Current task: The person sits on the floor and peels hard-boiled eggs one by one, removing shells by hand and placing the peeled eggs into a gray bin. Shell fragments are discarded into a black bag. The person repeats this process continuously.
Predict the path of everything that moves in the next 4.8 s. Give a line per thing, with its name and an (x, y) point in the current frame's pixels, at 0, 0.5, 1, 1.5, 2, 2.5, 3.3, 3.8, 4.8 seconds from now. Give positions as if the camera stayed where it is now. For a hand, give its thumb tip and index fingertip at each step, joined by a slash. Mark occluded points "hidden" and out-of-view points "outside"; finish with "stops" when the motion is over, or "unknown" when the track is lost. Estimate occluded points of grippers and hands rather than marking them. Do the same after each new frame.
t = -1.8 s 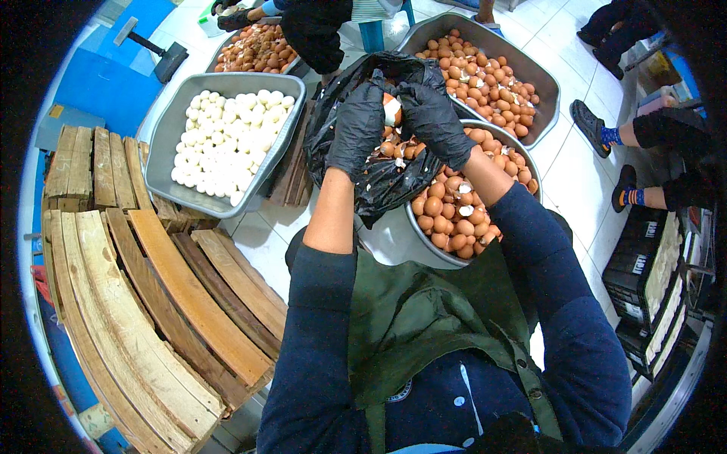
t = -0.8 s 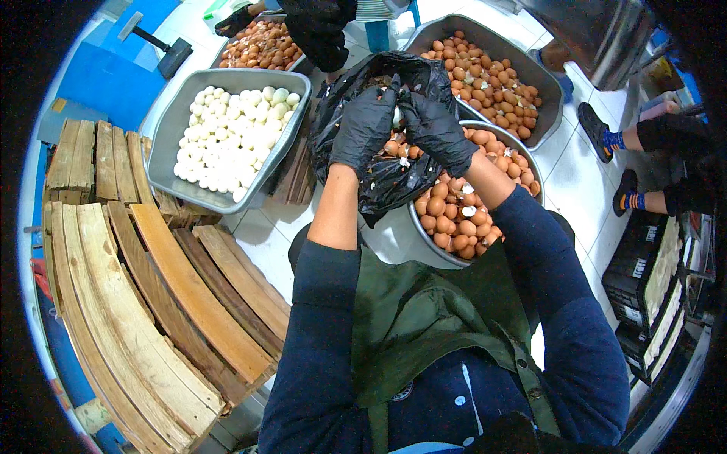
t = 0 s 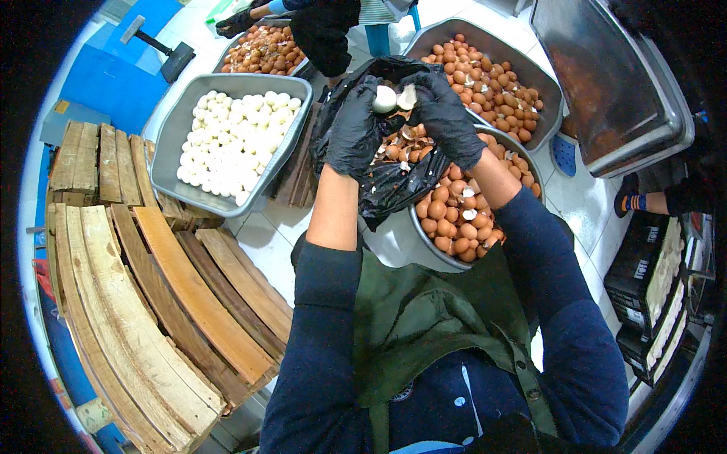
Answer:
hard-boiled egg: (384, 100) (390, 113) (399, 118) (401, 115) (396, 111) (400, 114) (396, 114) (393, 111) (390, 110)
left hand: (374, 84)/(388, 76) (391, 93)/(403, 85) (398, 111)/(404, 96) (400, 93)/(415, 89) (391, 93)/(404, 85) (398, 95)/(412, 89) (392, 85)/(410, 84) (391, 86)/(404, 87) (400, 112)/(399, 90)
right hand: (412, 97)/(406, 85) (395, 111)/(388, 92) (399, 124)/(392, 93) (413, 104)/(410, 91) (408, 97)/(403, 84) (411, 109)/(400, 92) (404, 105)/(394, 86) (400, 106)/(392, 87) (413, 92)/(411, 78)

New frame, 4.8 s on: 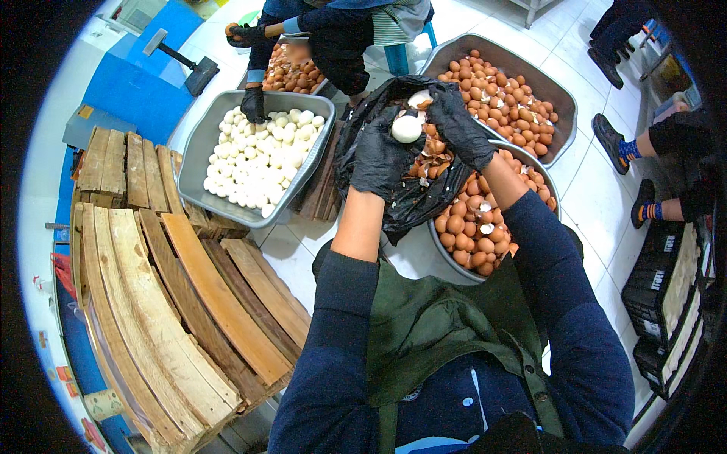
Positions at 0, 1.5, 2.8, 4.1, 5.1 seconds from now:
left hand: (415, 131)/(414, 110) (373, 185)/(358, 187) (301, 130)/(294, 128) (309, 137)/(312, 128) (462, 174)/(461, 161)
right hand: (429, 111)/(426, 97) (457, 176)/(454, 180) (575, 195)/(574, 196) (565, 197)/(565, 192) (457, 224)/(453, 215)

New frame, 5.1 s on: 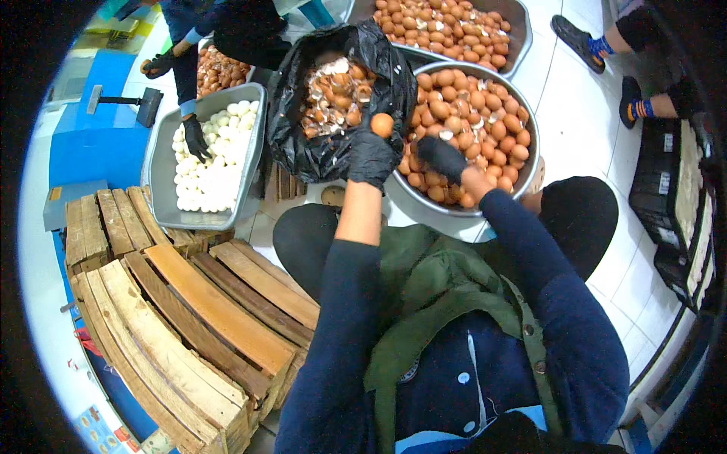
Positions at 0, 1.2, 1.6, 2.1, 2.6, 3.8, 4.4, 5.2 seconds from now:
hard-boiled egg: (382, 125) (311, 94) (317, 94) (317, 67) hidden (293, 74) (311, 69) (312, 78)
brown egg: hidden (294, 80) (311, 89) hidden hidden hidden hidden hidden
left hand: (396, 108)/(394, 95) (327, 87)/(313, 71) (330, 95)/(312, 73) (321, 61)/(318, 52) (293, 57)/(294, 55) (282, 66)/(297, 60) (296, 67)/(294, 58) (293, 63)/(308, 58)
right hand: (419, 161)/(414, 152) (297, 83)/(279, 52) (312, 96)/(303, 64) (391, 82)/(389, 73) (295, 62)/(295, 59) (294, 72)/(288, 60) (324, 59)/(318, 55) (313, 71)/(304, 64)

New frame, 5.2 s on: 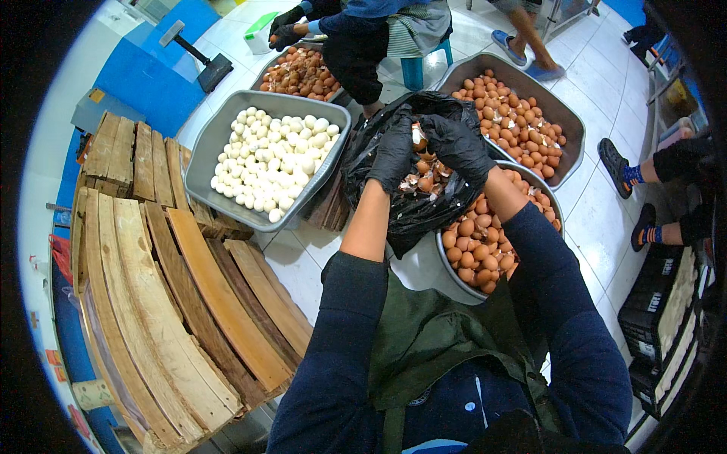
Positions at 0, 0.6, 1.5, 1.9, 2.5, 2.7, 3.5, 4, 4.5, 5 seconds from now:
hard-boiled egg: (418, 136) (426, 127) (427, 129) (427, 130) (413, 122) (413, 122) (415, 128) stops
left hand: (408, 115)/(417, 116) (425, 113)/(434, 106) (417, 122)/(418, 113) (419, 127)/(417, 112) (424, 117)/(413, 118) (423, 117)/(410, 120) (425, 134)/(421, 112) (413, 125)/(416, 112) (417, 133)/(421, 120) (432, 142)/(426, 115)
right hand: (426, 133)/(419, 122) (447, 117)/(442, 106) (427, 137)/(416, 118) (436, 125)/(432, 114) (432, 135)/(420, 116) (429, 138)/(419, 121) (443, 121)/(436, 106) (422, 134)/(414, 115) (426, 134)/(417, 120) (444, 124)/(437, 117)

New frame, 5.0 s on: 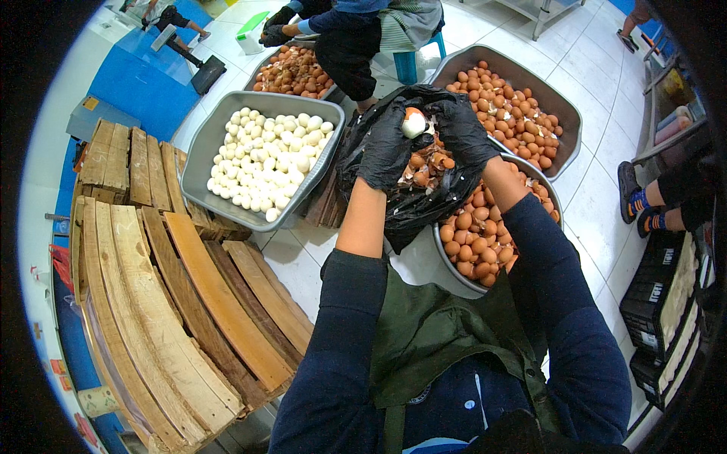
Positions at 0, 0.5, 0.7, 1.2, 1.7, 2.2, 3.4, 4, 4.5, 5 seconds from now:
hard-boiled egg: (413, 123) (417, 135) (418, 136) (417, 127) (415, 127) (417, 134) (415, 139) (406, 141) (337, 128) hidden
left hand: (425, 136)/(417, 109) (414, 116)/(419, 111) (417, 117)/(419, 113) (430, 133)/(425, 105) (427, 139)/(420, 118) (410, 124)/(416, 110) (433, 153)/(426, 113) (398, 116)/(400, 111) (364, 135)/(358, 128) (293, 150)/(288, 134)
right hand: (437, 118)/(429, 110) (420, 128)/(408, 114) (420, 130)/(411, 119) (433, 116)/(430, 111) (428, 120)/(423, 108) (425, 123)/(417, 120) (445, 100)/(437, 84) (414, 141)/(400, 121) (458, 121)/(457, 103) (479, 244)/(477, 239)

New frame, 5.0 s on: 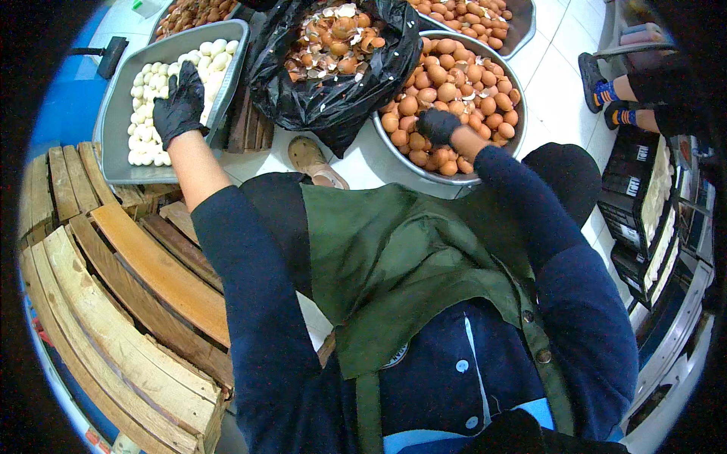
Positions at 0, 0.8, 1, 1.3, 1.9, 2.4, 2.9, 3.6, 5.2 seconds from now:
brown egg: hidden (403, 67) (359, 42) (314, 13) (284, 1) outside (313, 16) hidden hidden
brown egg: hidden hidden hidden hidden (395, 34) outside outside outside outside
left hand: (192, 80)/(186, 67) (386, 40)/(395, 40) (377, 34)/(388, 19) (355, 13)/outside outside outside (321, 8)/outside (423, 123)/(418, 118) outside
right hand: (431, 131)/(427, 126) (426, 75)/(416, 75) (414, 88)/(410, 86) (405, 135)/(404, 131) (389, 24)/(388, 12) outside outside outside outside

